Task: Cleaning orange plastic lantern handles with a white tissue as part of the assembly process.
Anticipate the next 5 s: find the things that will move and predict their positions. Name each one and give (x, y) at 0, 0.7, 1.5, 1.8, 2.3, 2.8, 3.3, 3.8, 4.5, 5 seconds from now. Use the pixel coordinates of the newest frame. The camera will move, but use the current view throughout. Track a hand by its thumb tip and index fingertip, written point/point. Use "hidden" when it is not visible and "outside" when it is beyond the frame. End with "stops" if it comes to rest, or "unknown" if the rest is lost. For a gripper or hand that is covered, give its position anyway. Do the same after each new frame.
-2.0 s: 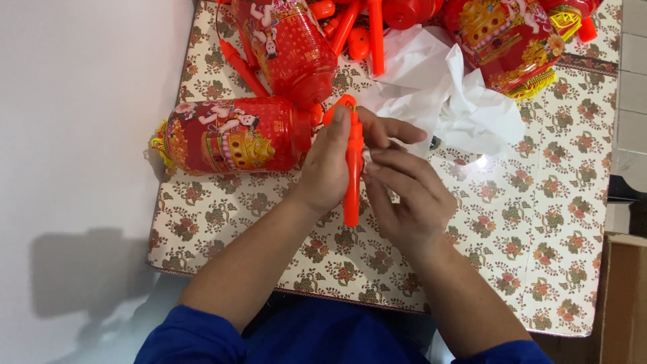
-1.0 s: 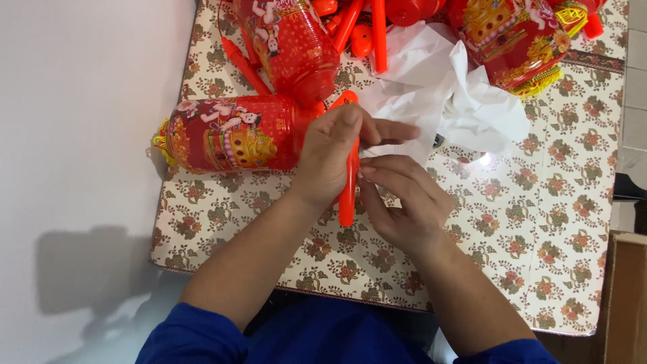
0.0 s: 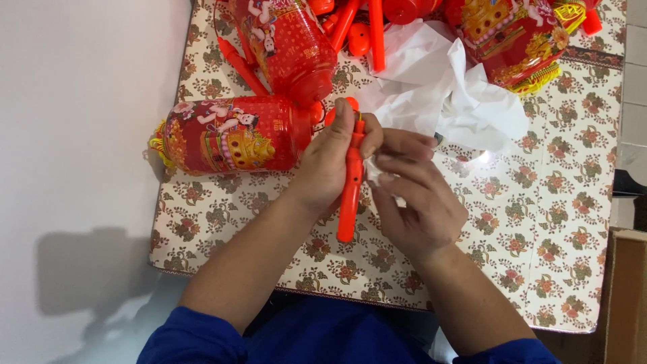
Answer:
orange plastic lantern handle: (352, 182) (330, 171) (384, 136) (382, 131) (377, 124) (385, 135) (364, 122) (381, 132) (376, 126) (360, 125)
small crumpled white tissue: (374, 171) (347, 206) (411, 136) (425, 132) (392, 143) (407, 147) (402, 144) (401, 146) (395, 149) (385, 167)
left hand: (339, 101)/(366, 156) (298, 88)/(333, 144) (356, 112)/(372, 111) (351, 105)/(367, 103) (368, 118)/(381, 107) (391, 141)/(400, 138) (343, 112)/(358, 111) (374, 134)/(389, 128) (364, 108)/(385, 112) (335, 100)/(371, 101)
right hand: (371, 177)/(382, 179) (352, 209)/(346, 211) (397, 143)/(404, 133) (418, 131)/(433, 123) (397, 149)/(401, 139) (398, 158)/(410, 131) (405, 146)/(399, 124) (402, 146)/(383, 152) (394, 148)/(379, 132) (383, 160)/(360, 170)

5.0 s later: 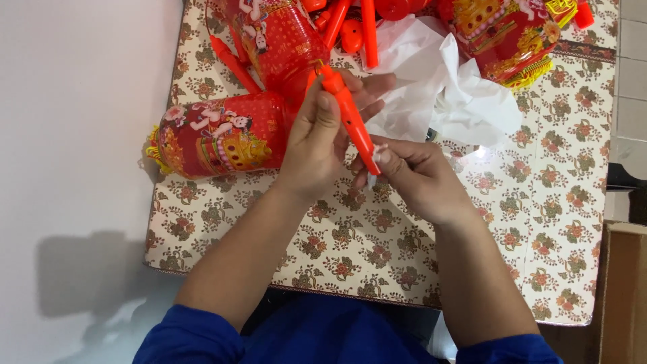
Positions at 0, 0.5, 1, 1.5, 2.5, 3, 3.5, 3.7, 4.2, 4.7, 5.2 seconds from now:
orange plastic lantern handle: (351, 119) (361, 143) (375, 148) (382, 156) (407, 136) (404, 143) (381, 146) (389, 129) stops
small crumpled white tissue: (377, 162) (415, 132) (395, 135) (404, 133) (427, 129) (417, 131) (403, 135) (402, 136) (406, 141) stops
red printed lantern with yellow tassel: (227, 134) (232, 135) (232, 135) (240, 138) (263, 146) stops
left hand: (325, 95)/(361, 96) (352, 108)/(386, 104) (361, 128)/(400, 113) (378, 131)/(399, 120) (402, 146)/(411, 106) (409, 156)/(403, 105) (387, 138)/(389, 112) (388, 132)/(394, 105) (392, 136)/(398, 106) (388, 134)/(394, 106) (384, 132)/(394, 104)
right hand: (375, 155)/(353, 166) (418, 126)/(419, 115) (406, 128)/(398, 126) (416, 126)/(412, 123) (429, 123)/(432, 122) (417, 127)/(417, 120) (408, 131)/(407, 122) (413, 132)/(412, 124) (416, 134)/(414, 128) (414, 132)/(404, 131) (416, 130)/(404, 129)

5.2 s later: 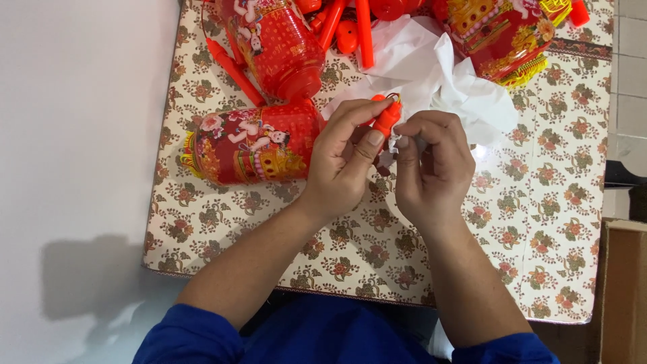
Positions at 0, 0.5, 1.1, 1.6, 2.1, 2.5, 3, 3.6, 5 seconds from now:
orange plastic lantern handle: (384, 128) (381, 143) (386, 127) (389, 128) (395, 132) (400, 148) (388, 150) (378, 159) (373, 152)
small crumpled white tissue: (395, 143) (402, 130) (366, 122) (353, 116) (334, 100) (357, 132) (347, 146) (345, 154) (337, 150)
red printed lantern with yellow tassel: (259, 145) (255, 142) (239, 149) (240, 163) (219, 150) (225, 149) (222, 145) (219, 146) (210, 143)
left hand: (377, 132)/(387, 103) (384, 136)/(387, 104) (363, 124)/(368, 106) (384, 118)/(380, 93) (323, 101)/(346, 64) (377, 139)/(371, 118) (342, 162)/(350, 133) (341, 156)/(339, 145) (346, 165)/(342, 137)
right hand: (410, 130)/(397, 128) (413, 127)/(405, 115) (387, 148)/(396, 112) (386, 142)/(399, 97) (395, 141)/(399, 123) (402, 155)/(400, 133) (392, 159)/(387, 138) (383, 170)/(385, 150) (380, 157)/(390, 144)

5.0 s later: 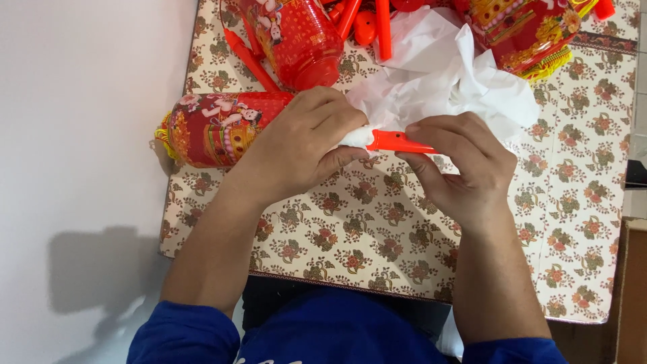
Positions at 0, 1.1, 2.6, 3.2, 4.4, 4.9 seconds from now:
orange plastic lantern handle: (394, 142) (424, 122) (437, 143) (448, 128) (433, 131) (434, 124)
small crumpled white tissue: (358, 139) (316, 88) (356, 131) (360, 120) (351, 141) (353, 134)
red printed lantern with yellow tassel: (233, 129) (220, 115) (224, 123) (226, 120) (226, 118) (221, 121)
left hand: (367, 154)/(363, 125) (315, 89)/(319, 87) (364, 137)/(373, 123) (361, 137)/(374, 96) (371, 141)/(372, 139) (371, 137)/(373, 131)
right hand: (401, 146)/(412, 133) (436, 135)/(434, 113) (470, 134)/(452, 128) (467, 129)/(454, 114) (458, 122)/(439, 119) (457, 116)/(438, 112)

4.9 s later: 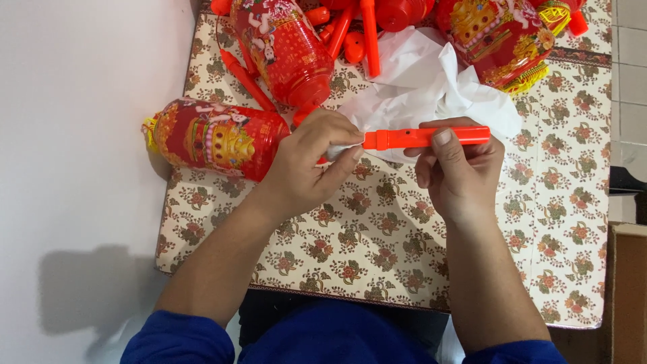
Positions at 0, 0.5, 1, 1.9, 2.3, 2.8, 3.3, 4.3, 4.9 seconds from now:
orange plastic lantern handle: (421, 138) (415, 141) (423, 133) (414, 138) (415, 141) (421, 136) (420, 136) (414, 143) (399, 143)
small crumpled white tissue: (344, 149) (342, 141) (352, 149) (352, 129) (356, 128) (342, 129) (348, 134) (346, 153) (333, 143)
left hand: (361, 151)/(362, 145) (348, 139)/(351, 133) (345, 152)/(367, 140) (344, 130)/(358, 110) (349, 131)/(354, 116) (320, 116)/(335, 120) (330, 124)/(339, 122) (349, 152)/(352, 147) (332, 140)/(334, 133)
right hand: (441, 130)/(424, 126) (431, 134)/(420, 128) (444, 123)/(427, 123) (428, 133)/(417, 124) (430, 137)/(418, 129) (436, 132)/(422, 123) (440, 131)/(425, 124) (428, 133)/(415, 132) (410, 145)/(405, 132)

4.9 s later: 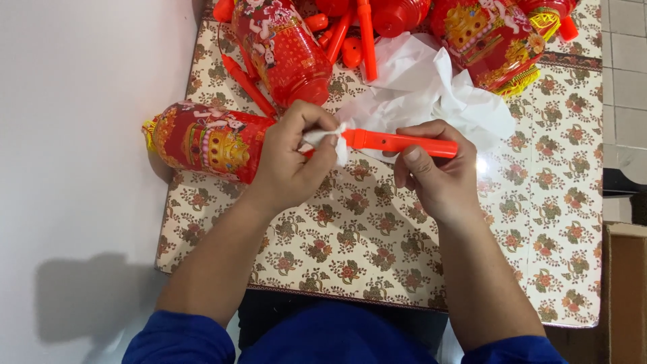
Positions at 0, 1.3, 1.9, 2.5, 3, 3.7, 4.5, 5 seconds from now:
orange plastic lantern handle: (396, 143) (386, 153) (378, 148) (386, 152) (387, 157) (399, 137) (406, 147) (397, 141)
small crumpled white tissue: (332, 142) (356, 156) (355, 154) (377, 147) (419, 129) (379, 167) (380, 172) (421, 146)
red printed lantern with yellow tassel: (216, 142) (216, 142) (216, 142) (224, 141) (222, 146) (227, 143) (237, 142) (236, 145)
left hand: (331, 139)/(333, 132) (364, 162)/(370, 145) (365, 160)/(369, 140) (374, 182)/(367, 117) (372, 172)/(382, 146) (355, 157)/(376, 133) (354, 161)/(376, 147) (357, 167)/(374, 146)
right hand: (406, 144)/(402, 132) (393, 152)/(385, 142) (362, 166)/(379, 134) (384, 147)/(390, 141) (428, 133)/(428, 130) (378, 165)/(376, 170) (379, 169)/(372, 166) (415, 147)/(412, 135)

